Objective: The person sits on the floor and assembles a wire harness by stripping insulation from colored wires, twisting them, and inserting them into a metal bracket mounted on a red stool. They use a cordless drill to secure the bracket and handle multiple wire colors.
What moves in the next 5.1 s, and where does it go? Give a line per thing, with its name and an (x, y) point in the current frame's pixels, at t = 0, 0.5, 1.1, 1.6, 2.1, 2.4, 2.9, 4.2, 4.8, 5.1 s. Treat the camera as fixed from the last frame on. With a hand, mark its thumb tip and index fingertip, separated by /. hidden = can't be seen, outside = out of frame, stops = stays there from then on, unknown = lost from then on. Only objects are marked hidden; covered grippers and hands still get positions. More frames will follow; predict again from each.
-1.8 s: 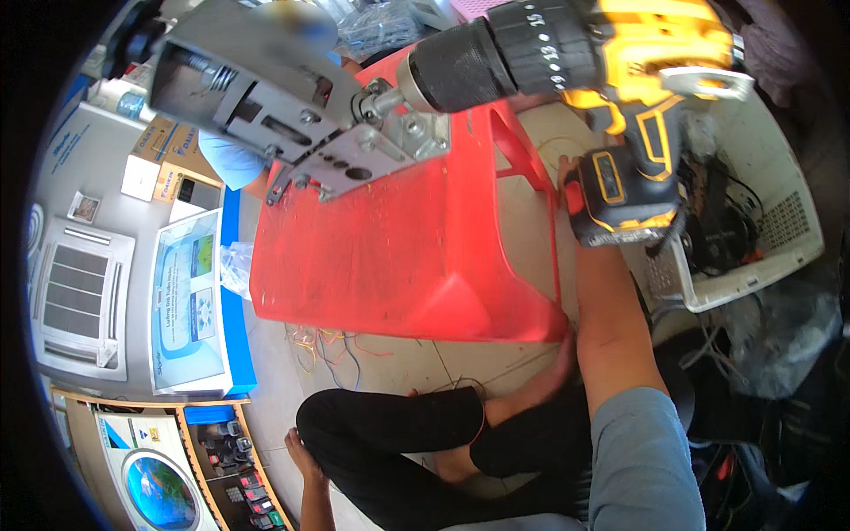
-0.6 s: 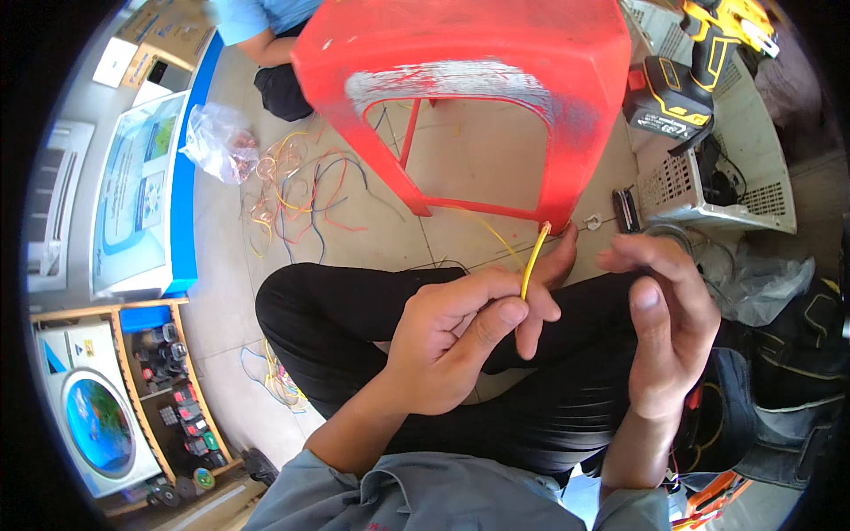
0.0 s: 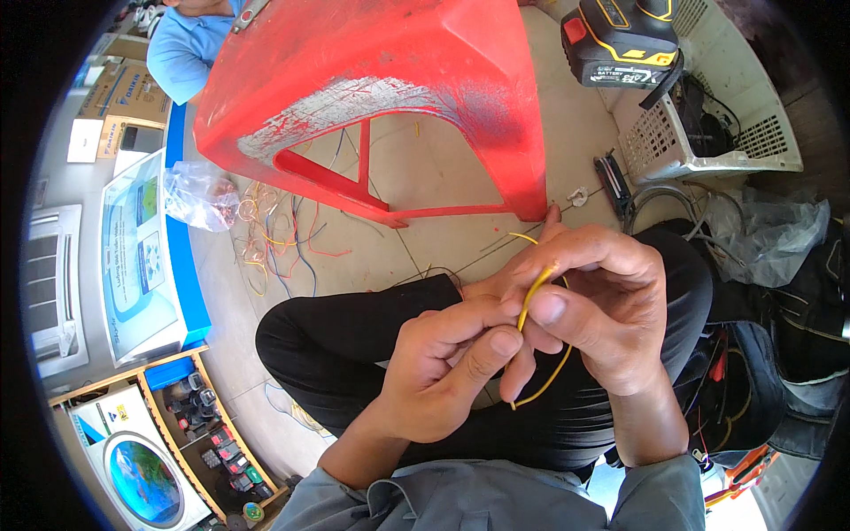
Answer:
yellow insulated wire: (542, 281) (478, 109) (412, 152) outside outside (387, 143) (397, 172) stops
yellow and black cordless drill: (631, 24) (631, 24) outside outside outside outside outside stops
left hand: (505, 343)/(539, 311) (359, 194)/(383, 191) outside/(322, 19) outside/(306, 10) outside/(305, 9) outside outside/(318, 5) outside outside outside
right hand: (534, 304)/(529, 277) (656, 133)/(641, 116) outside outside outside outside outside outside stops

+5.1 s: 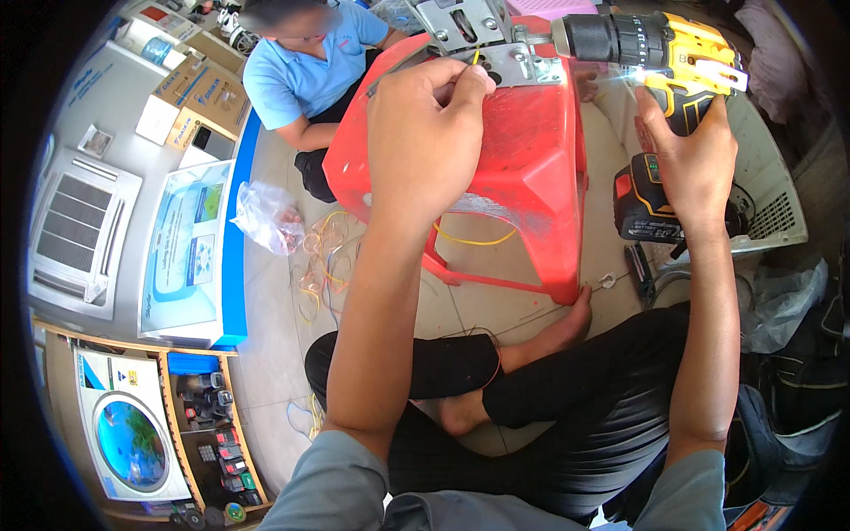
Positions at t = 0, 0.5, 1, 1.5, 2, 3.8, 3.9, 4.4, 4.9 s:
yellow insulated wire: (452, 239) (452, 234) (475, 204) (470, 198) (476, 59) hidden hidden hidden hidden
yellow and black cordless drill: (680, 101) (682, 100) (684, 102) (685, 101) (687, 104) (665, 190) (666, 185) (674, 116) (689, 109)
left hand: (481, 71)/(484, 86) (491, 66)/(493, 79) (489, 69)/(496, 91) (481, 76)/(490, 96) (480, 82)/(489, 100) (511, 254)/(495, 249) (516, 283)/(499, 279) (518, 185)/(512, 168) (520, 169)/(511, 162)
right hand: (641, 93)/(681, 98) (641, 94)/(686, 99) (643, 92)/(687, 96) (644, 92)/(686, 96) (645, 90)/(687, 91) (666, 101)/(703, 99) (664, 98)/(705, 98) (647, 96)/(691, 88) (661, 83)/(704, 81)

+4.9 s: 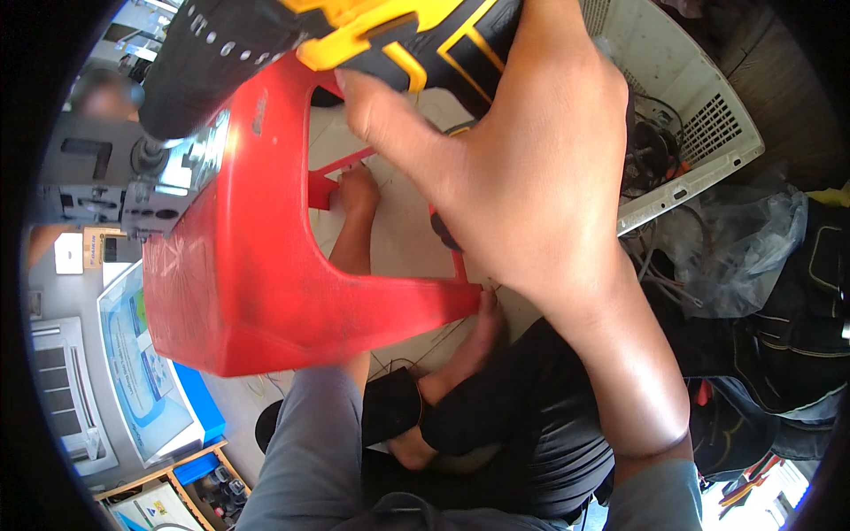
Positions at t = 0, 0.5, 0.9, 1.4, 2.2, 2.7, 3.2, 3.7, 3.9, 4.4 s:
yellow insulated wire: hidden (328, 372) (287, 463) (333, 415) (256, 461) (235, 475) (257, 520) (251, 509) stops
yellow and black cordless drill: (425, 46) (457, 26) stops
left hand: (382, 168)/(371, 163) (326, 381)/(335, 377) (340, 499)/(336, 481) (426, 494)/(426, 486) (251, 478)/(234, 452) (242, 492)/(233, 480) (261, 526)/(265, 505) (249, 516)/(212, 496) (261, 520)/(219, 504) (259, 507)/(222, 509)
right hand: (317, 42)/outside (560, 103)/(568, 89) (253, 463)/(267, 456) (256, 458)/(267, 460) (269, 489)/(268, 479) (263, 497)/(242, 464) outside/(250, 518) (267, 510)/(246, 495) (274, 511)/(250, 500) (278, 508)/(261, 499)

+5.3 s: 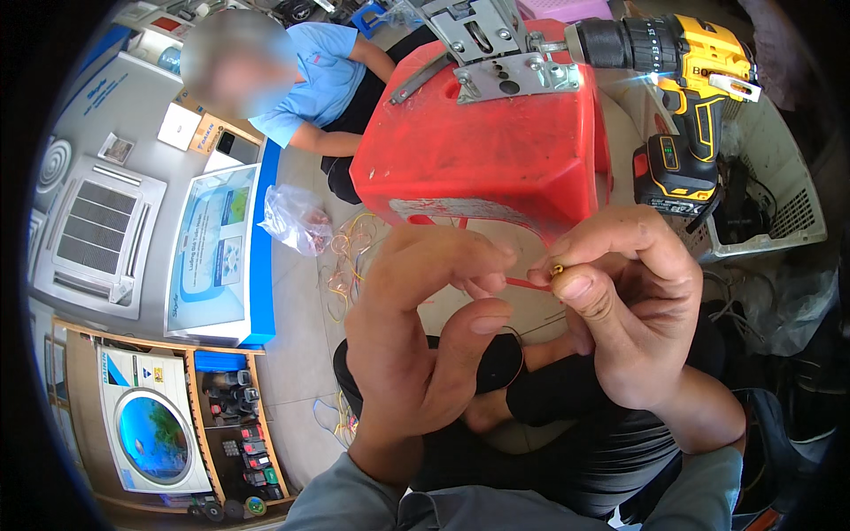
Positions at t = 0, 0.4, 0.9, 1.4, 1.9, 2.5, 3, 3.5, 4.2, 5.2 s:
yellow insulated wire: (556, 271) (538, 296) (530, 304) (538, 297) (517, 291) (537, 287) (539, 281) (547, 311) (532, 334) (529, 361)
left hand: (511, 310)/(477, 257) (502, 298)/(498, 267) (512, 300)/(509, 282) (522, 287)/(533, 281) (510, 292)/(505, 277) (480, 279)/(505, 270) (534, 292)/(509, 270) (543, 301)/(536, 287) (516, 327)/(525, 296) (518, 312)/(544, 307)
right hand: (562, 285)/(564, 258) (547, 300)/(559, 291) (540, 298)/(545, 287) (537, 293)/(544, 277) (531, 296)/(541, 276) (563, 272)/(553, 251) (551, 289)/(541, 267) (560, 305)/(548, 292) (526, 338)/(552, 299) (562, 317)/(552, 344)

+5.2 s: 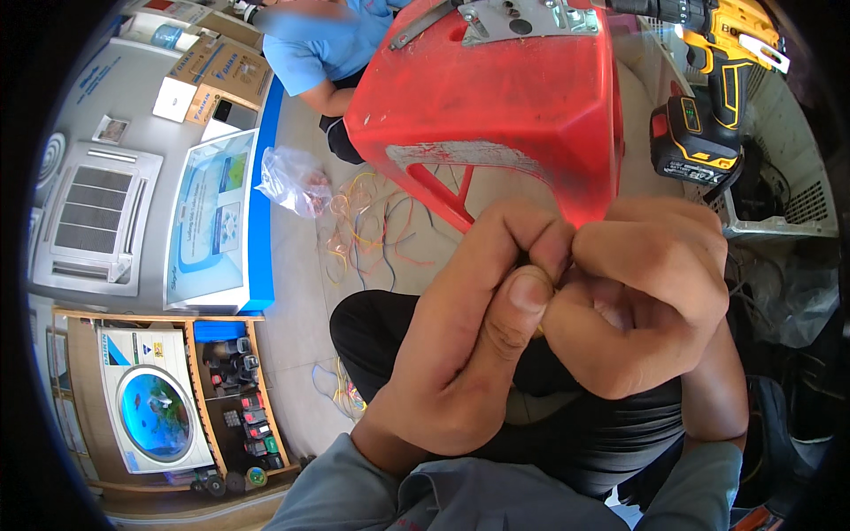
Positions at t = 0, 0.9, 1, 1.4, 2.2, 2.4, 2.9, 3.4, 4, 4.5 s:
yellow insulated wire: (541, 328) (557, 301) (561, 298) (563, 288) (544, 282) (533, 284) (537, 280) (565, 310) (544, 330) (534, 306)
left hand: (531, 268)/(560, 264) (553, 273)/(543, 257) (560, 277)/(551, 263) (544, 275)/(531, 255) (510, 266)/(544, 256) (507, 272)/(539, 262) (524, 276)/(551, 282) (528, 299)/(552, 285) (530, 311)/(525, 294) (532, 308)/(508, 287)
right hand: (577, 279)/(569, 308) (563, 299)/(559, 269) (575, 302)/(554, 274) (573, 296)/(572, 249) (531, 295)/(536, 252) (533, 291)/(532, 265) (532, 302)/(523, 289) (580, 304)/(600, 278) (517, 337)/(521, 302) (526, 314)/(526, 280)

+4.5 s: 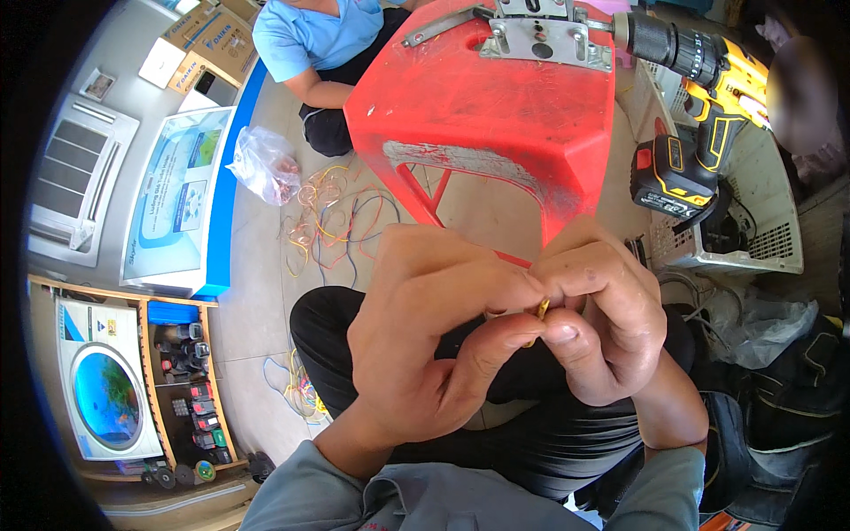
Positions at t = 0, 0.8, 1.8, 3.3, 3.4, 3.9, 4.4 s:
yellow insulated wire: (542, 311) (529, 288) hidden (494, 287) (495, 295) (508, 317) (508, 322)
left hand: (536, 313)/(526, 291) (517, 299)/(506, 268) (458, 285)/(458, 272) (479, 299)/(482, 276) (478, 302)/(481, 280) (489, 320)/(495, 302) (481, 329)/(485, 302)
right hand: (531, 318)/(536, 286) (526, 290)/(556, 263) (482, 291)/(509, 271) (505, 292)/(515, 271) (499, 302)/(510, 280) (506, 329)/(525, 312) (510, 326)/(523, 316)

